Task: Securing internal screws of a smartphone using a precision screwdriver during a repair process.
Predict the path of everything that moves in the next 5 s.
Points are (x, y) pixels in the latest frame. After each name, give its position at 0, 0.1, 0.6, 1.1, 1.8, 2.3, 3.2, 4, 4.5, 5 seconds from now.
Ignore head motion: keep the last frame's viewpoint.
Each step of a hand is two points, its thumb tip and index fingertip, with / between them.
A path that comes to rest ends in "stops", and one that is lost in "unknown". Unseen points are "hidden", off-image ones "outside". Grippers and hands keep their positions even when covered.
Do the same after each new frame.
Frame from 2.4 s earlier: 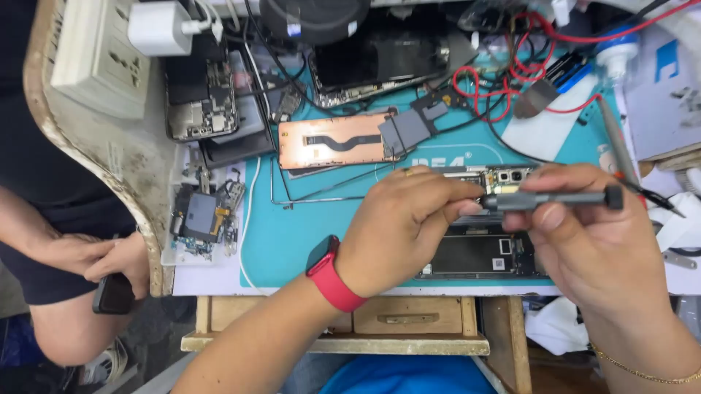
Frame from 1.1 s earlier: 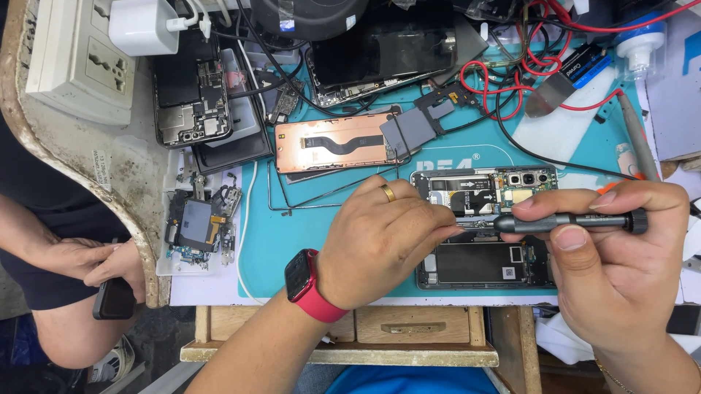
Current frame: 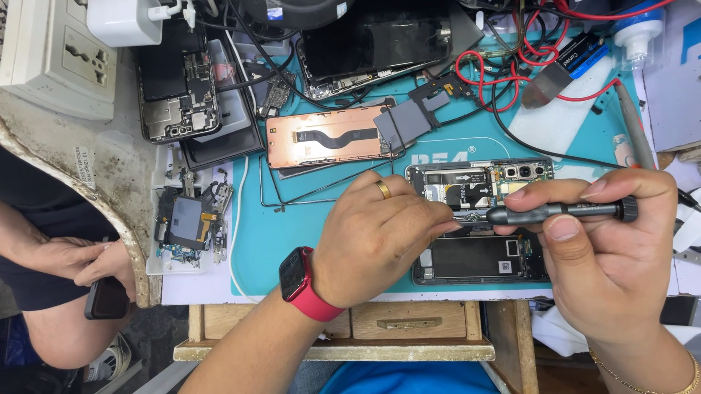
dark grey precision screwdriver: (553, 212) (553, 213) (537, 236) (514, 239) (507, 225) (515, 227) (524, 237) (525, 235) (512, 231) (496, 232)
left hand: (456, 220)/(442, 217) (456, 221)/(445, 216) (442, 225)/(419, 229) (440, 226)/(420, 232) (419, 222)/(417, 236) (429, 216)/(417, 231) (442, 237)/(422, 236) (447, 242)/(427, 241) (418, 221)/(401, 224) (426, 227)/(403, 231)
right hand: (558, 223)/(600, 200) (558, 220)/(601, 201) (523, 244)/(549, 208) (512, 250)/(507, 217) (484, 247)/(526, 204) (482, 246)/(518, 219) (510, 250)/(561, 228) (512, 253)/(563, 230) (503, 244)/(531, 200) (491, 245)/(509, 201)

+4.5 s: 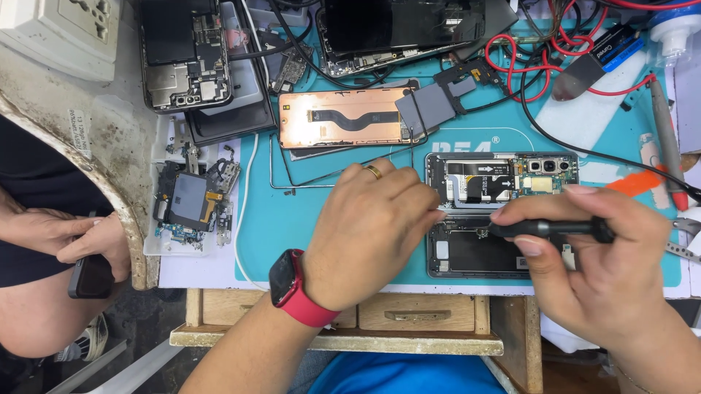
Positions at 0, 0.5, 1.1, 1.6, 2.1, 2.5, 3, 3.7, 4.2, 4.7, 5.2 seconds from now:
dark grey precision screwdriver: (544, 228) (526, 227) (505, 218) (507, 221) (516, 225) (543, 240) (542, 242) (509, 237) (486, 232) stops
left hand: (440, 213)/(421, 215) (447, 219)/(422, 222) (436, 197)/(415, 204) (434, 224)/(408, 224) (445, 241)/(422, 234) (459, 247)/(433, 244) (456, 245)/(433, 243) (435, 225)/(434, 190) (432, 230)/(434, 190) (427, 262)/(438, 196) (436, 259)/(440, 197)
right hand: (532, 240)/(571, 196) (517, 240)/(545, 196) (475, 238)/(503, 196) (476, 239)/(513, 208) (487, 236)/(524, 207) (528, 252)/(592, 227) (525, 253)/(588, 237) (495, 248)/(521, 204) (485, 246)/(488, 219) (486, 244)/(496, 219) (476, 248)/(495, 221)

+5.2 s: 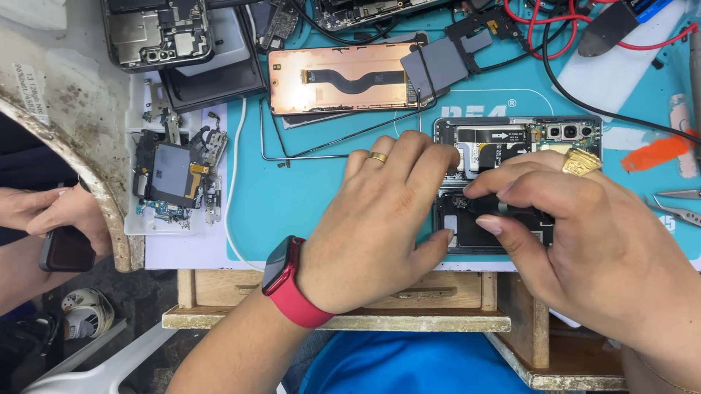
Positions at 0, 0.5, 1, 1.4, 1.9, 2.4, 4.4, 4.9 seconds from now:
dark grey precision screwdriver: (504, 206) (506, 203) (508, 203) (506, 205) (566, 206) (599, 196) (506, 243) (486, 250)
left hand: (444, 235)/(451, 167) (441, 237)/(450, 171) (411, 181)/(436, 175) (424, 192)/(442, 187) (475, 220)/(469, 219) (466, 202)/(452, 211) unknown
right hand: (489, 223)/(514, 193) (476, 232)/(518, 175) (488, 222)/(520, 185) (498, 220)/(517, 187) (554, 223)/(604, 193) (578, 210)/(632, 180) (502, 259)/(505, 209) (483, 271)/(494, 240)

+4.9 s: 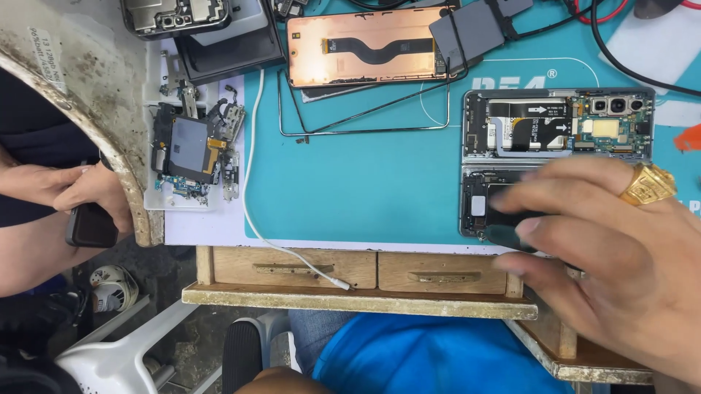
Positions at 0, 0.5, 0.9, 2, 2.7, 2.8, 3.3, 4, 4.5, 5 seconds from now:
dark grey precision screwdriver: (519, 239) (522, 237) (526, 241) (626, 176) (645, 177) (650, 175) (653, 176) (646, 174) (569, 200) (522, 190)
left hand: (328, 315)/(336, 304) outside (493, 270)/(508, 214) (511, 207)/(512, 202) (511, 197)/(517, 194) (509, 197)/(513, 195) (512, 198)/(506, 196) (499, 192)/(493, 174) (458, 174)/(467, 153) (450, 160)/(458, 149)
right hand: (514, 261)/(530, 228) (523, 261)/(539, 232) (514, 252)/(539, 236) (595, 183)/(680, 153) (621, 179)/outside (629, 176)/outside (628, 176)/outside (616, 177)/(698, 151) (535, 213)/(593, 170) (502, 206)/(543, 163)

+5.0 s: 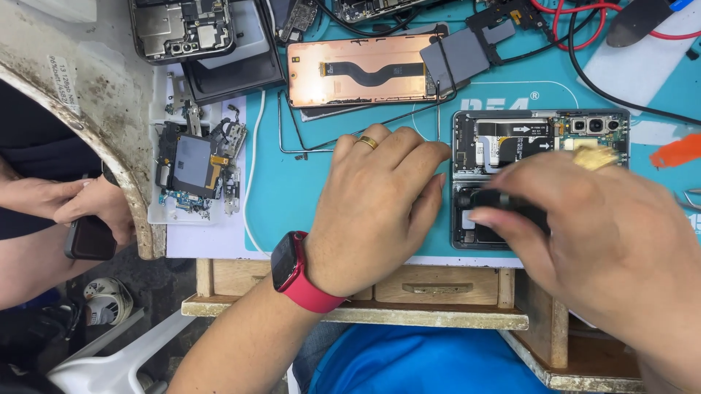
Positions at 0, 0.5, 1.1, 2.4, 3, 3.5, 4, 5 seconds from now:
dark grey precision screwdriver: (505, 200) (513, 198) (502, 203) (630, 179) (612, 184) (626, 181) (613, 183) (537, 235)
left hand: (438, 172)/(445, 161) (451, 197)/(447, 168) (454, 199)/(451, 169) (484, 207)/(481, 206) (486, 204)/(477, 209) (488, 211)/(453, 217) (486, 202)/(479, 203) (461, 215)/(436, 221)
right hand: (487, 215)/(522, 175) (486, 219)/(519, 177) (497, 216)/(510, 185) (601, 177)/(667, 148) (583, 188)/(657, 159) (602, 180)/(669, 149) (586, 184)/(654, 155) (510, 252)/(547, 200)

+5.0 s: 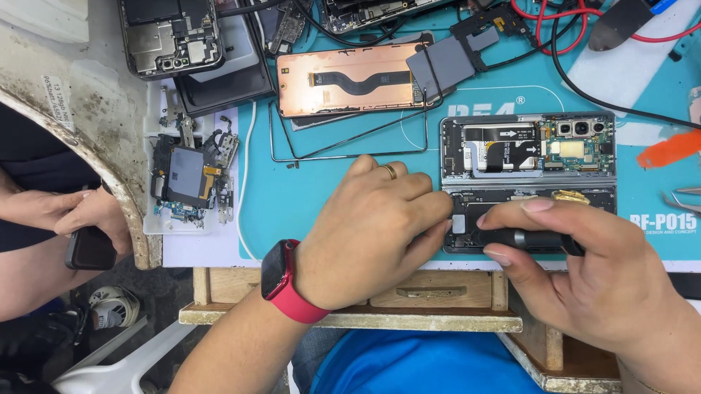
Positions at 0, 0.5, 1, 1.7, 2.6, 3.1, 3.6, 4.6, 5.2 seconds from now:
dark grey precision screwdriver: (522, 238) (490, 235) (486, 240) (493, 236) (586, 210) (686, 179) (697, 195) (669, 192) (661, 184)
left hand: (448, 219)/(424, 226) (441, 211)/(419, 220) (435, 188)/(419, 198) (446, 194)/(431, 200) (470, 213)/(450, 214) (482, 237)/(460, 202) (528, 275)/(546, 205) (537, 267)/(553, 199) (537, 268)/(553, 199)
right hand: (498, 255)/(531, 204) (476, 267)/(490, 226) (494, 264)/(492, 241) (472, 258)/(486, 232) (562, 226)/(627, 205) (657, 183)/(629, 164) (659, 204)/outside (657, 209)/outside (643, 200)/(680, 154)

